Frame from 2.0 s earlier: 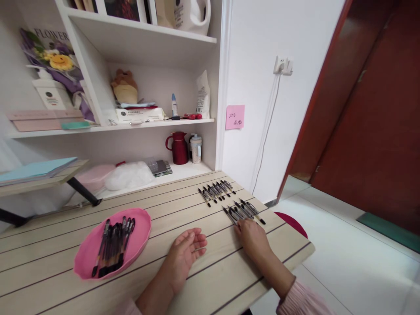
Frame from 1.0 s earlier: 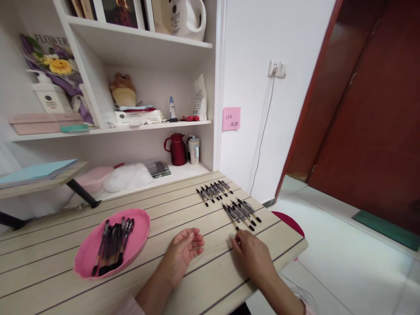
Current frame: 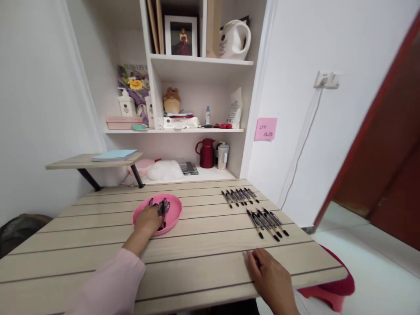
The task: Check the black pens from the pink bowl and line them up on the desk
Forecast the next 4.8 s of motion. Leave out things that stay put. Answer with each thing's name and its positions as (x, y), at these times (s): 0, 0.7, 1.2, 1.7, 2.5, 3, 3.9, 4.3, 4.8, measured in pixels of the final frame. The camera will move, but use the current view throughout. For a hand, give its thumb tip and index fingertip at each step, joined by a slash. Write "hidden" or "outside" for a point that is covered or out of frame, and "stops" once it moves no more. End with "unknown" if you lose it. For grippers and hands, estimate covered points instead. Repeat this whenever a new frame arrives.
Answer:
black gel pen: (152, 204) (212, 228) (212, 226) (211, 227) (212, 227) (212, 227) (218, 236) stops
clear pen cap with black clip: hidden (221, 204) (226, 191) (235, 205) (250, 216) stops
left hand: (163, 218)/(161, 217) (219, 222)/(211, 224) (217, 216)/(219, 221) (215, 217)/(218, 217) (216, 219)/(220, 219) (218, 219)/(221, 219) (222, 221)/(226, 230) stops
right hand: (251, 255)/(252, 264) (215, 202)/(215, 202) (222, 193)/(220, 197) (235, 213)/(235, 212) (262, 227)/(262, 232) (266, 230)/(267, 234) (228, 210)/(224, 215) (229, 209)/(225, 214) (240, 204)/(236, 204)

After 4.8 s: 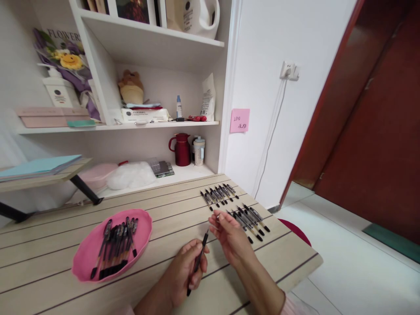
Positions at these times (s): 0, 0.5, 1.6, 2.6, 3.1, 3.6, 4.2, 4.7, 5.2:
black gel pen: (198, 261) (198, 259) (205, 245) (235, 230) (237, 235) stops
black gel pen: hidden hidden hidden hidden hidden hidden (141, 224) (189, 265) (192, 268)
clear pen cap with black clip: hidden hidden hidden hidden hidden hidden (148, 214) (193, 230) (199, 231)
left hand: (204, 243)/(207, 251) (203, 242)/(207, 250) (201, 243)/(201, 236) (201, 241)/(203, 237) (129, 243)/(122, 250) unknown
right hand: (221, 215)/(216, 214) (248, 243)/(245, 250) (217, 263)/(217, 271) (236, 252)/(238, 259) (230, 263)/(231, 273) (229, 267)/(231, 277) (220, 258)/(223, 271) unknown

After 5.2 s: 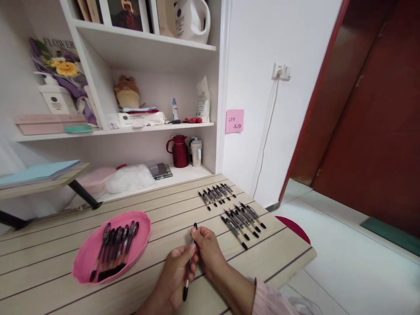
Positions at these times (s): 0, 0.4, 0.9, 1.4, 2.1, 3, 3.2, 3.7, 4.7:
black gel pen: (190, 266) (194, 269) (193, 270) (194, 271) (194, 276) (194, 273) (193, 276) (192, 275) (194, 272)
clear pen cap with black clip: (195, 230) (207, 219) (221, 213) (222, 228) stops
left hand: (198, 243)/(197, 257) (201, 250)/(205, 256) (198, 249)/(204, 251) (199, 249)/(205, 252) (203, 254)/(204, 258) (200, 249)/(206, 254) stops
right hand: (191, 227)/(194, 240) (207, 216)/(203, 221) (223, 218)/(223, 218) (225, 233)/(227, 235) (202, 234)/(205, 244) (202, 234)/(198, 240) (202, 233)/(199, 244) (200, 232)/(200, 240) (236, 242)/(232, 241)

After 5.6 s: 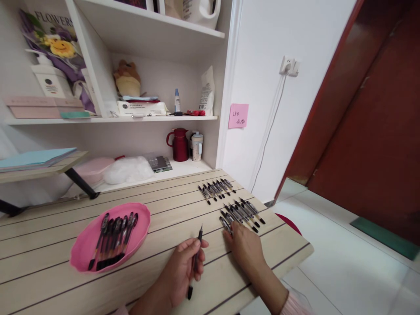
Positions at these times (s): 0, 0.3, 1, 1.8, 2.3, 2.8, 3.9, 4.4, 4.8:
black gel pen: (195, 263) (195, 261) (198, 246) (227, 227) stops
left hand: (202, 242)/(206, 245) (203, 242)/(204, 240) (197, 237)/(195, 231) (197, 237)/(200, 236) (200, 237)/(202, 236) (238, 258)/(220, 222) (237, 247)/(220, 219) stops
right hand: (229, 231)/(232, 234) (231, 230)/(232, 233) (209, 268)/(207, 271) (236, 240)/(236, 248) (252, 235)/(252, 240) (264, 221)/(266, 223) (259, 220)/(262, 226) (259, 219)/(262, 225) (255, 223)/(259, 230)

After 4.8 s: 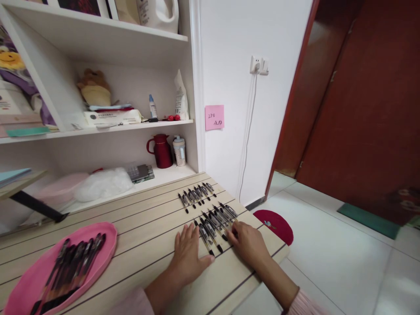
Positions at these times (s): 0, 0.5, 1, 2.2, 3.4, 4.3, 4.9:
black gel pen: hidden hidden hidden (63, 256) (126, 285) stops
clear pen cap with black clip: hidden hidden hidden (65, 244) (145, 238) (146, 238) (143, 240)
left hand: (211, 258)/(197, 228) (212, 258)/(197, 227) (186, 264)/(178, 231) (69, 259)/(66, 262) (139, 260)/(138, 266) (136, 259)/(141, 264) (134, 253)/(141, 260)
right hand: (230, 230)/(234, 237) (236, 227)/(238, 234) (227, 243)/(227, 250) (151, 269)/(154, 279) (135, 238)/(145, 244) (135, 239)/(140, 244) (132, 244)/(137, 247)

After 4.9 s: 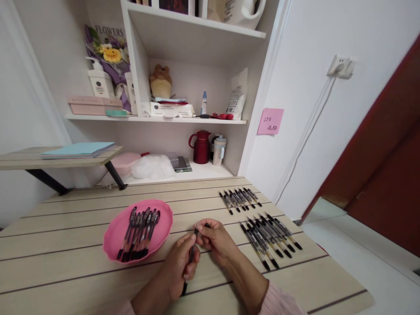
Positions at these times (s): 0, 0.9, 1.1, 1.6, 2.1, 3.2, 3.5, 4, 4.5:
clear pen cap with black clip: (207, 226) (205, 224) (203, 226) (209, 235) (216, 204) (220, 201) stops
right hand: (197, 226)/(196, 229) (207, 217)/(205, 221) (203, 227)/(203, 231) (216, 227)/(217, 229) (222, 208)/(220, 207) (230, 208)/(228, 207) (225, 212)/(227, 208) (227, 211)/(229, 209) (227, 209)/(228, 205)

